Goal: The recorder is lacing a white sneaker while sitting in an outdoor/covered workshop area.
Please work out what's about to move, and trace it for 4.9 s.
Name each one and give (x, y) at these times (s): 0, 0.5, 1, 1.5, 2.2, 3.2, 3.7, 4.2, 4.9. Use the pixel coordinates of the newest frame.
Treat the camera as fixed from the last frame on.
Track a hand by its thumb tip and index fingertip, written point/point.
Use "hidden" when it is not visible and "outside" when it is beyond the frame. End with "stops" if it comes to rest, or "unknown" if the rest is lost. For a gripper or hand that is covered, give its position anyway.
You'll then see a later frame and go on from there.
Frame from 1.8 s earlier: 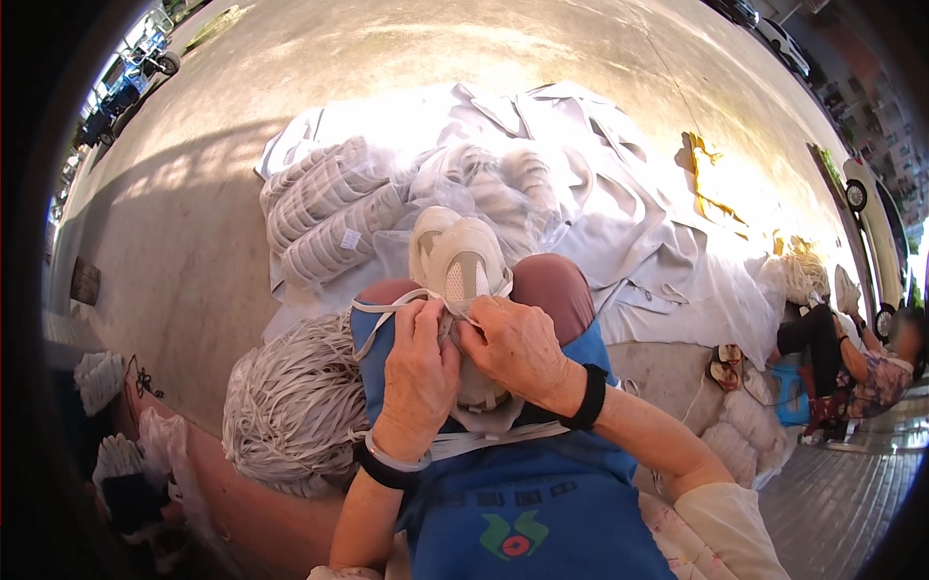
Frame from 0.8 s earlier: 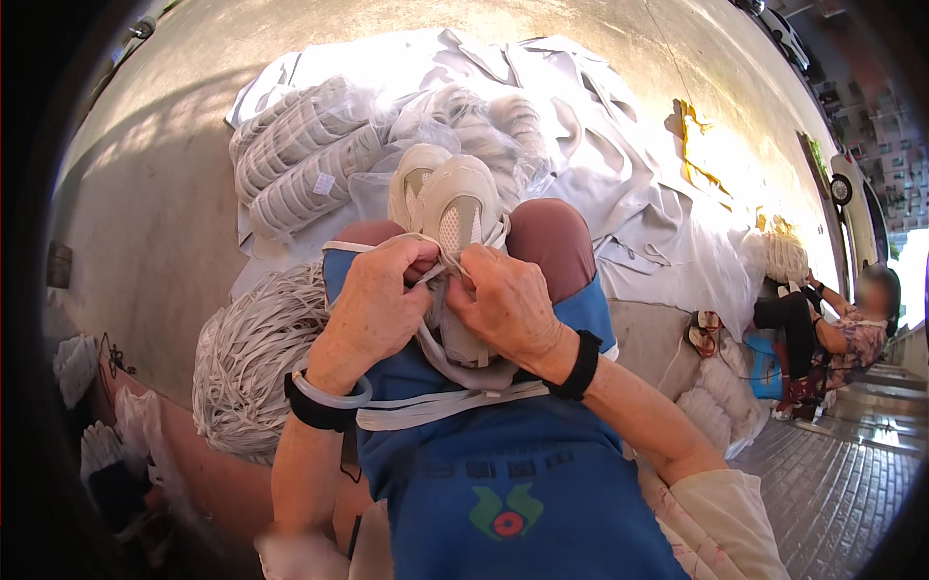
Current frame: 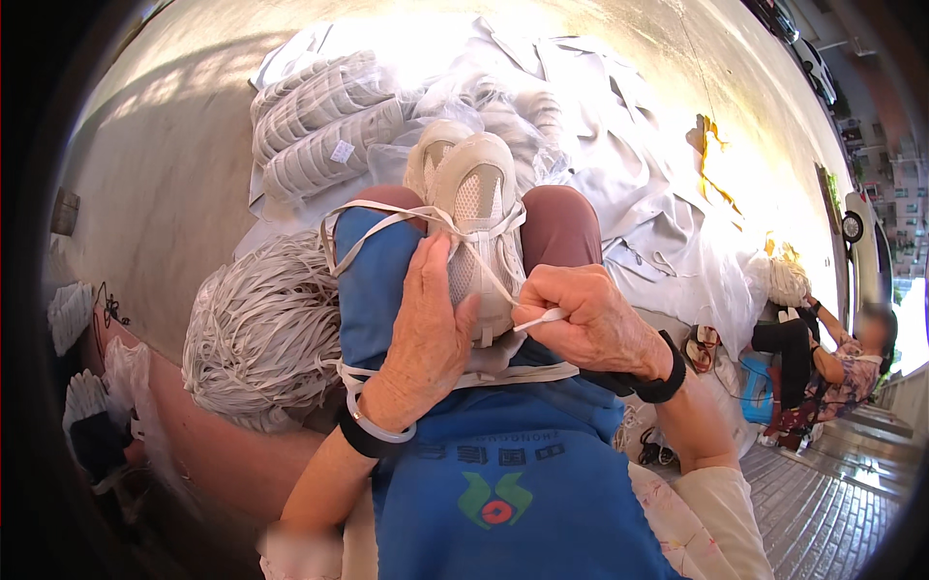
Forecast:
flat white shoelace: (462, 239) (449, 222) (574, 303) (520, 359) (471, 312) (459, 304) (471, 309) (486, 329) (482, 289)
left hand: (463, 286)/(445, 237) (479, 286)/(463, 229) (517, 248)/(550, 281) (584, 457)/(575, 464) (479, 291)/(503, 309) (511, 353)/(486, 366) (468, 368)/(450, 415) (543, 437)/(498, 444) (451, 236)/(455, 225)
right hand: (518, 306)/(527, 304) (477, 240)/(484, 243) unknown

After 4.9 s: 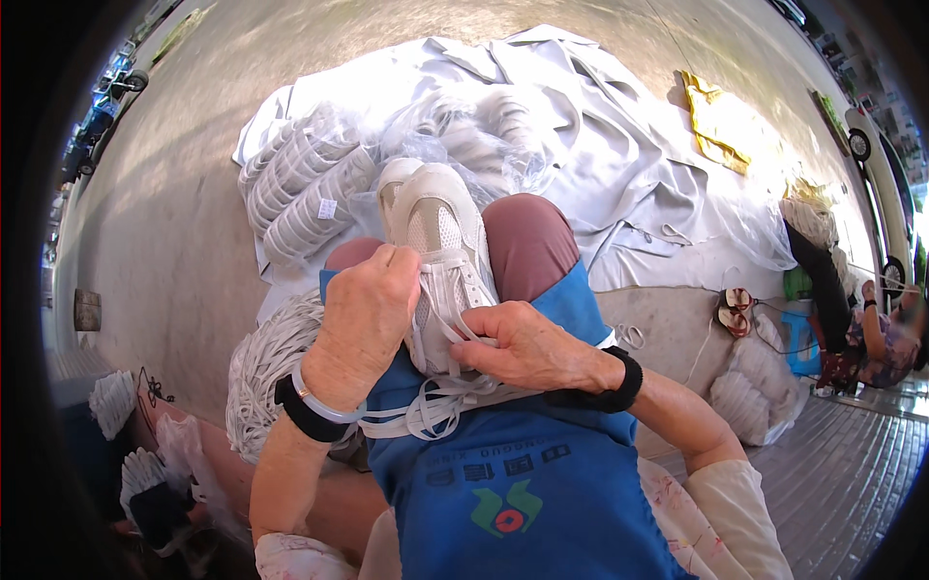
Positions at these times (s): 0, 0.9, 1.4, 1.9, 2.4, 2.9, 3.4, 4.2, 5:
flat white shoelace: (450, 319) (456, 317) (463, 332) (438, 336) (475, 347) (449, 278) (450, 258) (440, 265) (429, 272)
left hand: (412, 276)/(411, 266) (403, 273)/(402, 270) (412, 271)/(408, 275) (438, 342)/(433, 360) (485, 450)/(478, 467) (160, 481)/(157, 464) (146, 475)/(134, 446) (384, 322)/(392, 320) (393, 279)/(396, 287)
right hand: (459, 350)/(475, 353) (464, 353)/(477, 368) (477, 375)/(497, 397) (435, 475)/(441, 449) (476, 317)/(446, 332) (616, 208)/(609, 213) (621, 208)/(619, 206) (543, 304)/(539, 295) (458, 285)/(463, 273)

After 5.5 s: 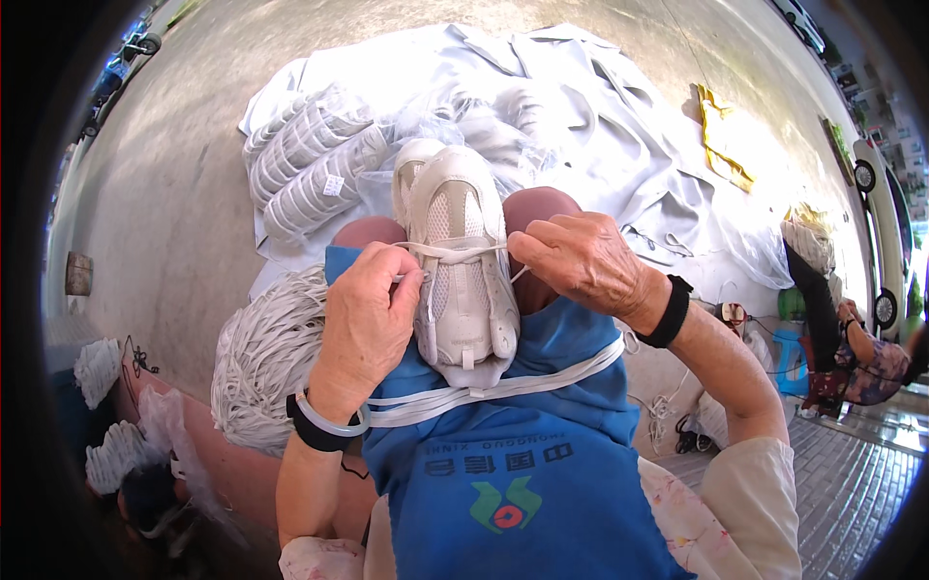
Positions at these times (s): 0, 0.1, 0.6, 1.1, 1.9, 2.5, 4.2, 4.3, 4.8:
flat white shoelace: (456, 252) (460, 250) (452, 256) (431, 255) (457, 262) (473, 262) (460, 258) stops
left hand: (420, 269)/(413, 269) (423, 265)/(413, 268) (411, 271)/(408, 271) (418, 298)/(414, 258) (415, 295)/(425, 262) (426, 286)/(438, 270) (429, 287)/(440, 271) (438, 290)/(449, 275) (474, 291)/(468, 273)
right hand: (530, 262)/(531, 255) (522, 289)/(529, 269) (489, 274)/(494, 259) (465, 277)/(471, 264) (526, 284)/(528, 269) (525, 273)/(530, 267) (496, 271)/(503, 269) (495, 268)/(500, 266) (495, 315)/(506, 273)

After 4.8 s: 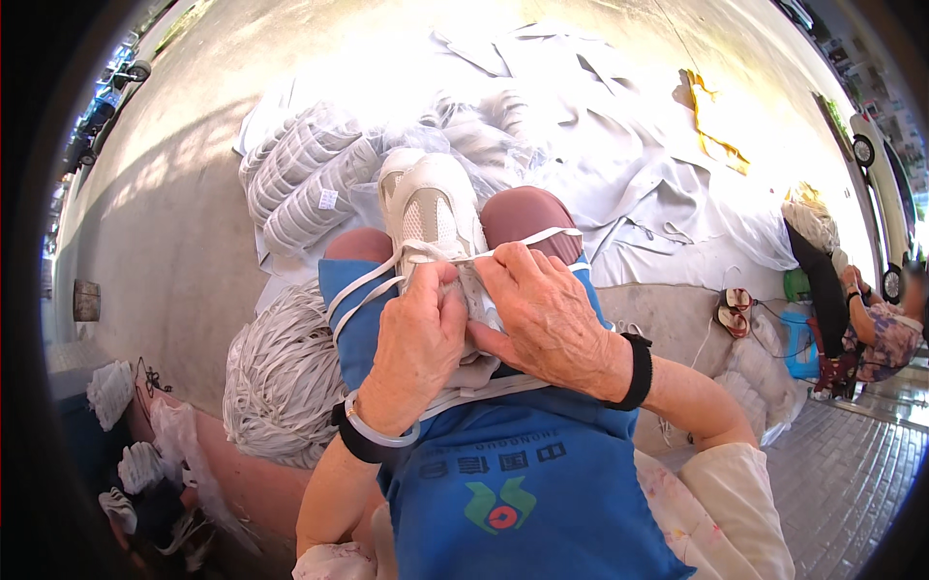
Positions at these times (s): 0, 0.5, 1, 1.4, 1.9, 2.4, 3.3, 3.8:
flat white shoelace: (443, 258) (447, 248) (446, 254) (477, 286) (498, 420) (492, 335) (448, 302) (478, 333)
left hand: (458, 292)/(451, 275) (463, 275)/(458, 254) (464, 283)/(458, 279) (466, 436)/(475, 440) (479, 336)/(515, 369) (517, 426)/(526, 440) (414, 354)/(439, 390) (505, 406)/(492, 423)
right hand: (481, 314)/(488, 272) (492, 296)/(499, 288) (494, 307)/(489, 280) (498, 376)/(497, 366) (812, 456)/(764, 473) (479, 364)/(486, 379) (482, 257)/(485, 258) (463, 340)/(458, 362)

